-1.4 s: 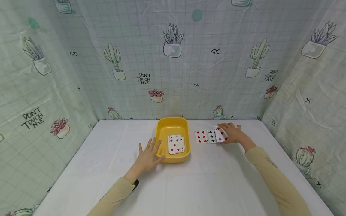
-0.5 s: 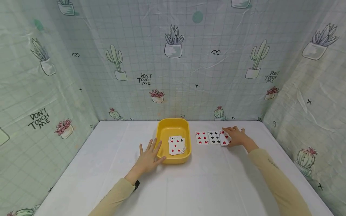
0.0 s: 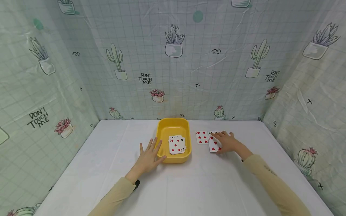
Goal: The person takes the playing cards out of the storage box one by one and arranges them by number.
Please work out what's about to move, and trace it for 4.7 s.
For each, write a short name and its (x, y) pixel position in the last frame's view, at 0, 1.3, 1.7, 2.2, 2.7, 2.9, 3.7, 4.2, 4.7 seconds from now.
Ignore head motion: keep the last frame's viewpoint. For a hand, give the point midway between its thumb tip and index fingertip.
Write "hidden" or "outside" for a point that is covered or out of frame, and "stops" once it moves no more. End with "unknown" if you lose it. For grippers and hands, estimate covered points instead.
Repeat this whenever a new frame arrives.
five of hearts playing card: (215, 143) (206, 153) stops
right hand: (213, 144) (203, 154) (203, 153) (194, 141) (184, 139) (180, 140) (174, 146) stops

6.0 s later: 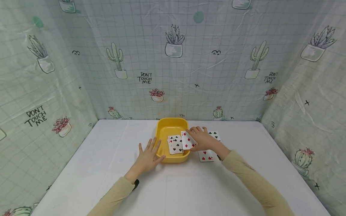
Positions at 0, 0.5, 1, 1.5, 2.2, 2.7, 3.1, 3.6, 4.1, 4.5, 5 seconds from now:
five of diamonds playing card: (188, 140) (201, 144) (208, 149) (218, 152) (219, 154) (219, 156) (219, 153) stops
right hand: (187, 140) (199, 144) (208, 149) (217, 152) (218, 154) (218, 155) (219, 153) (219, 152) (215, 144) (202, 138) (185, 138)

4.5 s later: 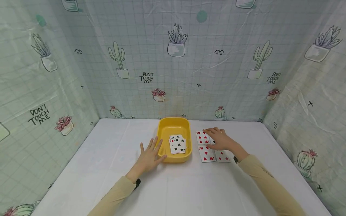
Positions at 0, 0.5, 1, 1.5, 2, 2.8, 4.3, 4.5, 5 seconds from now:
five of spades playing card: (180, 145) (180, 145) (180, 145) (179, 145) (179, 145) (179, 145) (185, 139) (188, 139) (200, 143)
right hand: (204, 138) (187, 138) (177, 142) (175, 145) (175, 146) (175, 146) (181, 140) (185, 140) (197, 144)

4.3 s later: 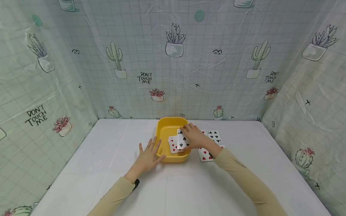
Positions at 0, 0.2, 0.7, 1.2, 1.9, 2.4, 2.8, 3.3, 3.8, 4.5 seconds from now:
five of spades playing card: (184, 139) (187, 139) (199, 142) (212, 146) (228, 150) (235, 152) stops
right hand: (180, 140) (184, 140) (196, 143) (209, 147) (225, 150) (233, 152) (234, 154) (232, 153) (228, 148) (193, 136)

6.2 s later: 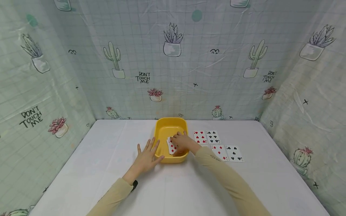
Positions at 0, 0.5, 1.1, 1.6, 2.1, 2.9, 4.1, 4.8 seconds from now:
eight of diamonds playing card: (175, 145) (175, 145) (175, 145) (175, 145) (176, 144) (177, 137) (203, 157) (208, 172)
right hand: (170, 147) (169, 147) (169, 147) (170, 146) (171, 145) (173, 138) (199, 158) (202, 173)

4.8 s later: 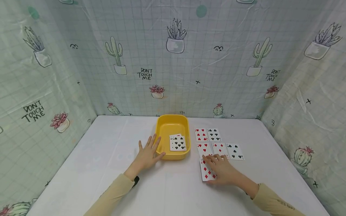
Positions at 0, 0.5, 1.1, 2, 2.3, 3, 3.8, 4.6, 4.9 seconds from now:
eight of spades playing card: (180, 143) (180, 143) (180, 143) (180, 143) (180, 143) (179, 143) (178, 141) (200, 142) (214, 153)
right hand: (203, 170) (203, 173) (203, 173) (186, 140) (178, 140) (173, 144) (172, 141) (195, 142) (210, 154)

